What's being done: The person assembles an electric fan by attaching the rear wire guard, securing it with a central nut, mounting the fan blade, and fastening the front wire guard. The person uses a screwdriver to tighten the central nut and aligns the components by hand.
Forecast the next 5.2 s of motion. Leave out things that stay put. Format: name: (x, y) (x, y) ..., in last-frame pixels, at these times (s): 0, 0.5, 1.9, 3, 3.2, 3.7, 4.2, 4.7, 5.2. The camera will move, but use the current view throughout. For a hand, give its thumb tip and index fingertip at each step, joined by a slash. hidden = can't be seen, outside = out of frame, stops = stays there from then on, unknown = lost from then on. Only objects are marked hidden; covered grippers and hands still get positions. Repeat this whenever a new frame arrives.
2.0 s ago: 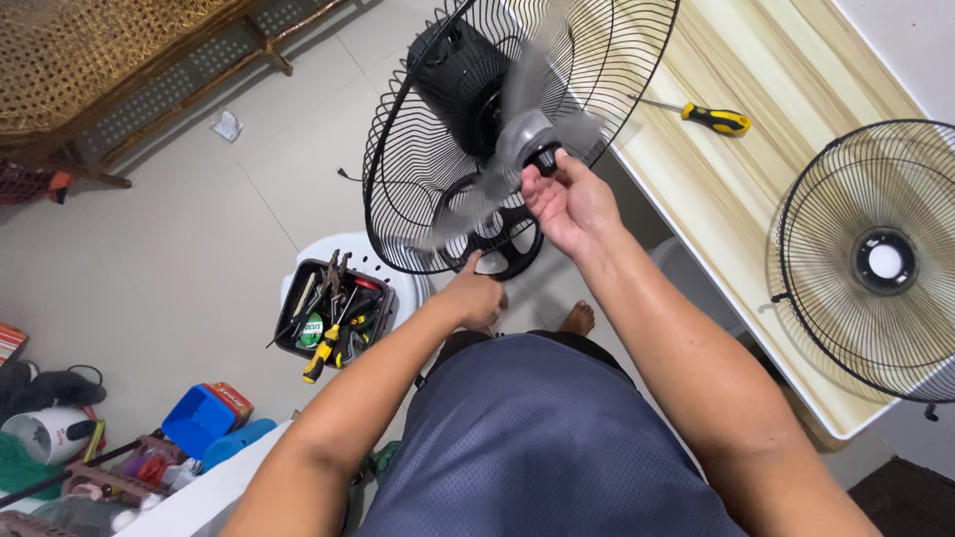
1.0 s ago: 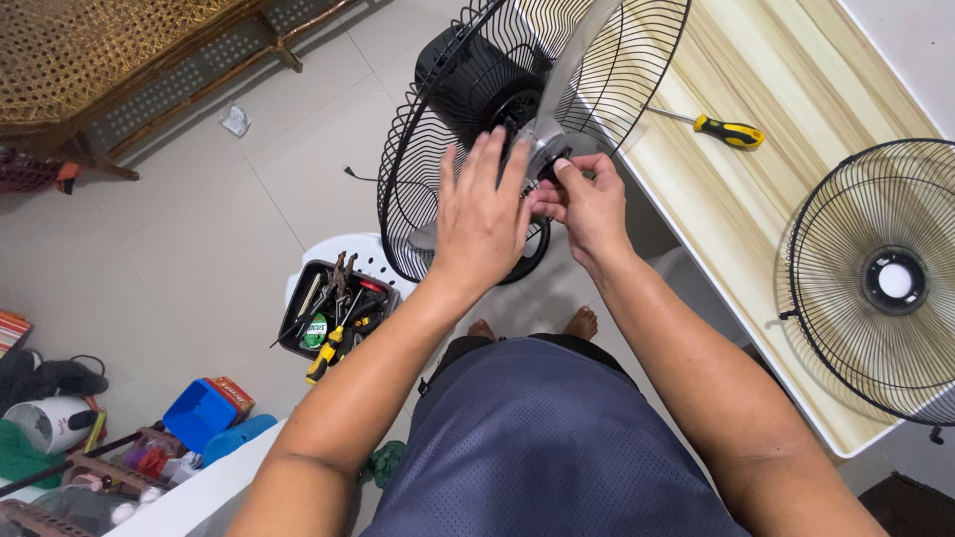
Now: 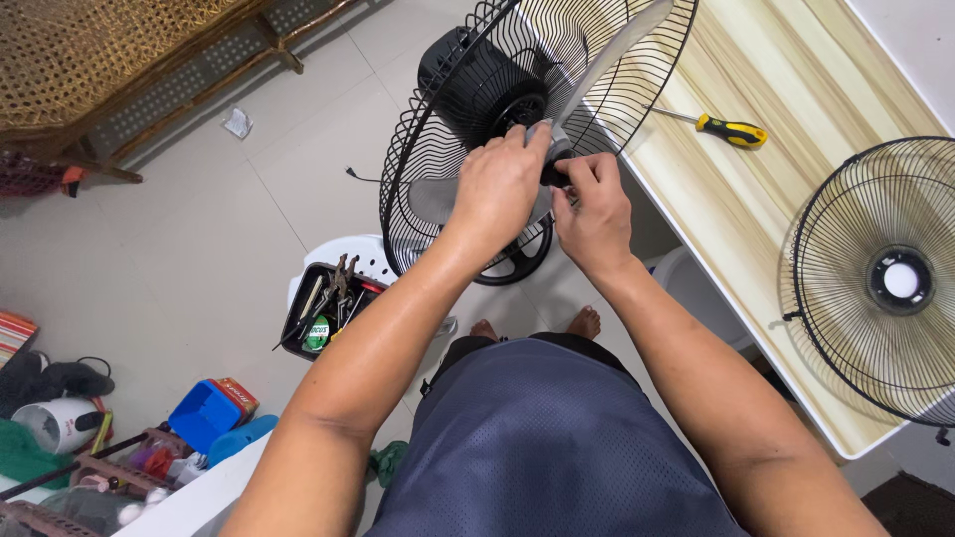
black blade locking nut: (558, 172) (562, 162) (555, 179) (544, 172) (546, 176) stops
translucent gray fan blade: (546, 149) (542, 144) (531, 156) stops
left hand: (534, 173)/(539, 121) (509, 290)/(513, 257) (539, 285)/(545, 255) (502, 189)/(509, 146) (504, 190)/(510, 149) (502, 188)/(509, 148) (504, 187)/(509, 146) (503, 186)/(509, 146) (519, 192)/(518, 155)
right hand: (551, 189)/(560, 165) (551, 174)/(573, 162) (563, 161)/(563, 173) (546, 169)/(552, 178) (541, 174)/(552, 183) (554, 193)/(550, 185) (540, 186)/(554, 180) (541, 174)/(549, 183) (534, 194)/(547, 170)

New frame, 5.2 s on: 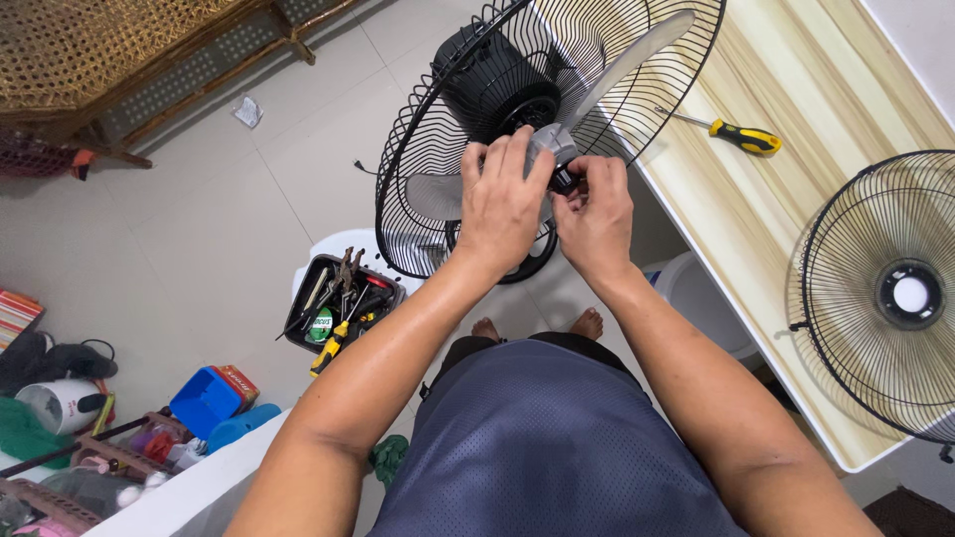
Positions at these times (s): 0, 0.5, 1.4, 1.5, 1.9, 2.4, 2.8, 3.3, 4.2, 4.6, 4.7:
left hand: (541, 189)/(543, 151) (545, 185)/(547, 161) (541, 191)/(547, 147) (542, 191)/(545, 147) (547, 192)/(543, 143) (545, 191)/(564, 152) (536, 193)/(571, 155) (507, 196)/(523, 150) (557, 239)/(509, 157) (566, 266)/(571, 248) (538, 256)/(534, 249)
right hand: (556, 192)/(570, 167) (577, 175)/(578, 181) (573, 173)/(579, 177) (572, 174)/(577, 179) (567, 185)/(585, 165) (561, 192)/(583, 167) (568, 185)/(593, 166) (562, 191)/(583, 165) (565, 184)/(582, 161) stops

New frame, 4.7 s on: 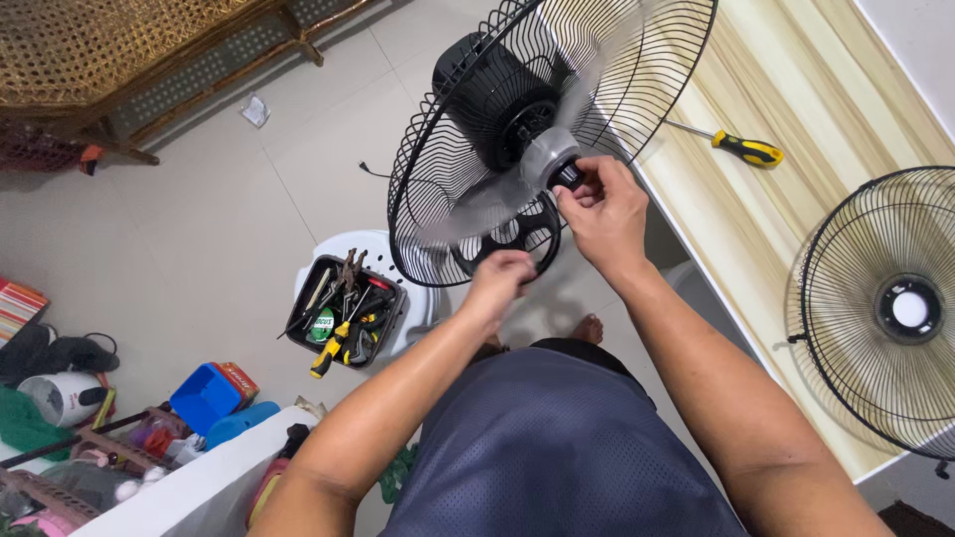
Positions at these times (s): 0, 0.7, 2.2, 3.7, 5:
left hand: (534, 260)/(530, 254) (527, 224)/(512, 188) (540, 191)/(516, 148) (543, 191)/(528, 148) (540, 176)/(543, 136)
right hand: (559, 188)/(578, 168) (563, 203)/(575, 171) (553, 186)/(570, 181) (553, 190)/(579, 199) (555, 189)/(576, 202)

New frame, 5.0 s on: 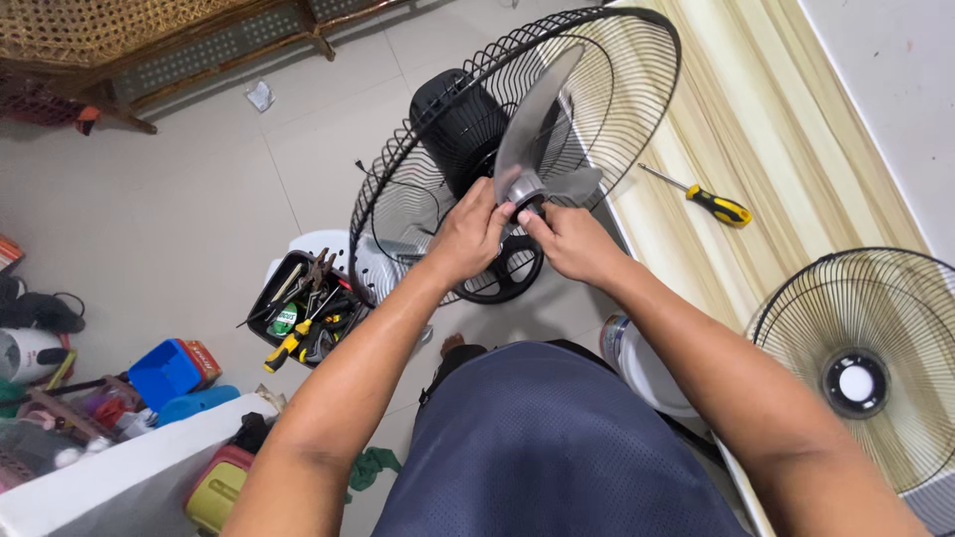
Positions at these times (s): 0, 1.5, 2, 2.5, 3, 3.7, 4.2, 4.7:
black blade locking nut: (530, 209) (520, 228) (514, 221) (517, 218) (543, 209) stops
front wire guard with white cap: (855, 383) (855, 383) (855, 383) (855, 383) (855, 383) (900, 382) outside (874, 350)
left hand: (508, 207)/(516, 168) (503, 210)/(517, 181) (500, 209)/(514, 179) (497, 210)/(509, 179) (495, 275)/(488, 273) (584, 365)/(606, 350) (598, 380)/(613, 359) (590, 323)/(584, 297)
right hand: (524, 220)/(545, 235) (509, 240)/(534, 236) (526, 218)/(508, 244) (508, 225)/(517, 238) (656, 338)/(668, 335) (748, 366)/(773, 337) outside unknown

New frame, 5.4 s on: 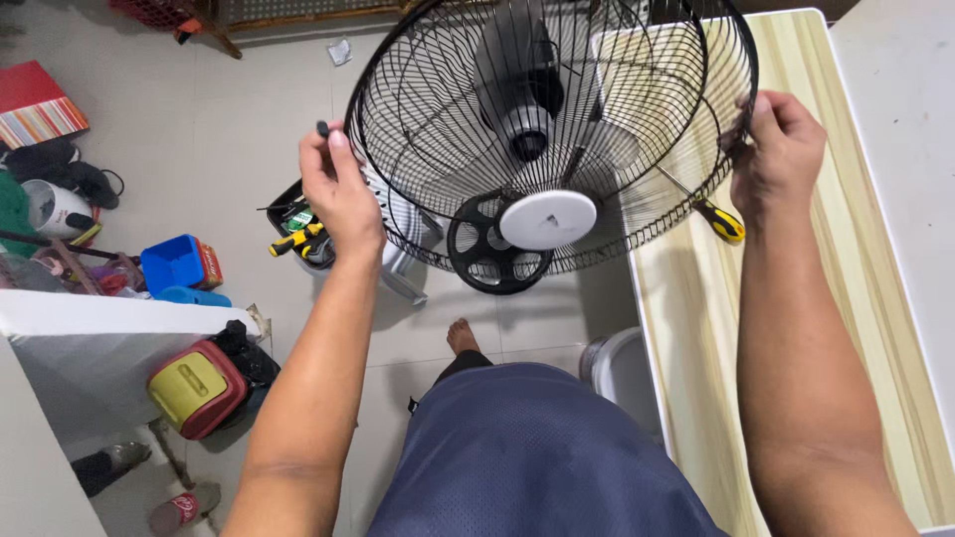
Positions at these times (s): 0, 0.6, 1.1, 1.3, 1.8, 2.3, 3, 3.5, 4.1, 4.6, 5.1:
front wire guard with white cap: (548, 172) (528, 110) (529, 95) (529, 95) (531, 98) (537, 98) (553, 92) (560, 91) (561, 74) (554, 80) (526, 96)
left hand: (337, 141)/(346, 135) (343, 127)/(350, 126) (343, 136)/(348, 133) (341, 138)/(347, 135) (346, 143)/(353, 141) (352, 150)/(358, 149) (354, 155)/(356, 152) (349, 160)/(355, 155) (351, 157)/(354, 155) (344, 155)/(352, 150) (341, 147)/(349, 142)
right hand: (761, 97)/(749, 99) (731, 74)/(732, 80) (719, 59)/(720, 64) (719, 57)/(720, 62) (715, 62)/(715, 68) (721, 57)/(728, 65) (731, 76)/(735, 72) (729, 75)/(722, 85) (731, 76)/(722, 64) (730, 75)/(724, 65) (740, 82)/(727, 78)

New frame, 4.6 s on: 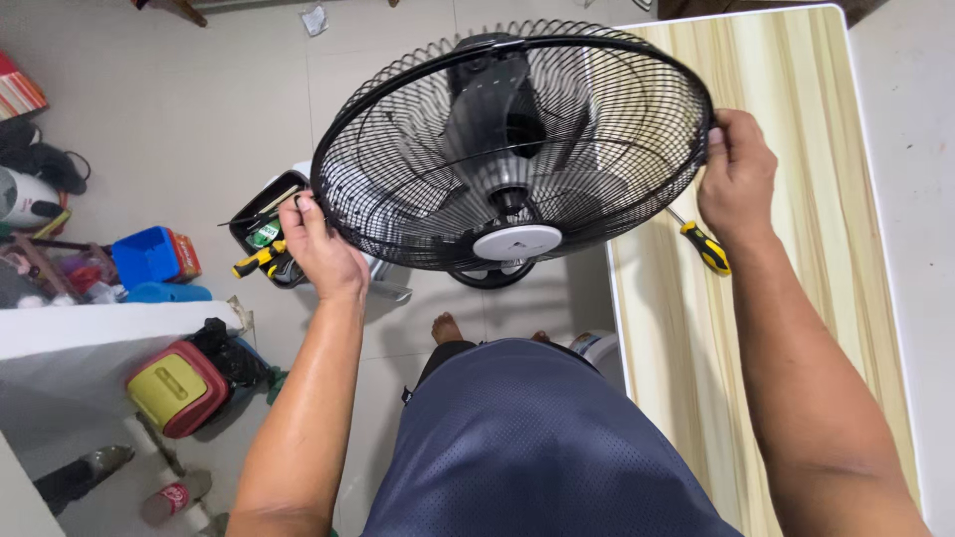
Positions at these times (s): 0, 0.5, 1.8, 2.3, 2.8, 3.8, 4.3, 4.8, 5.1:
front wire guard with white cap: (513, 188) (514, 177) (535, 197) (522, 205) (515, 201) (512, 196) stops
left hand: (301, 202)/(310, 195) (298, 189)/(307, 184) (439, 266)/(448, 252) (437, 262)/(438, 250) (348, 221)/(339, 205) (534, 188)/(526, 39) (520, 207)/(516, 80) (517, 204)/(505, 78) (519, 204)/(513, 72)
right hand: (717, 131)/(712, 118) (728, 134)/(715, 128) (635, 231)/(626, 220) (598, 235)/(596, 238) (597, 227)/(590, 232) (591, 220)/(580, 225) (579, 211)/(563, 209) (591, 220)/(581, 222) (603, 213)/(581, 223)

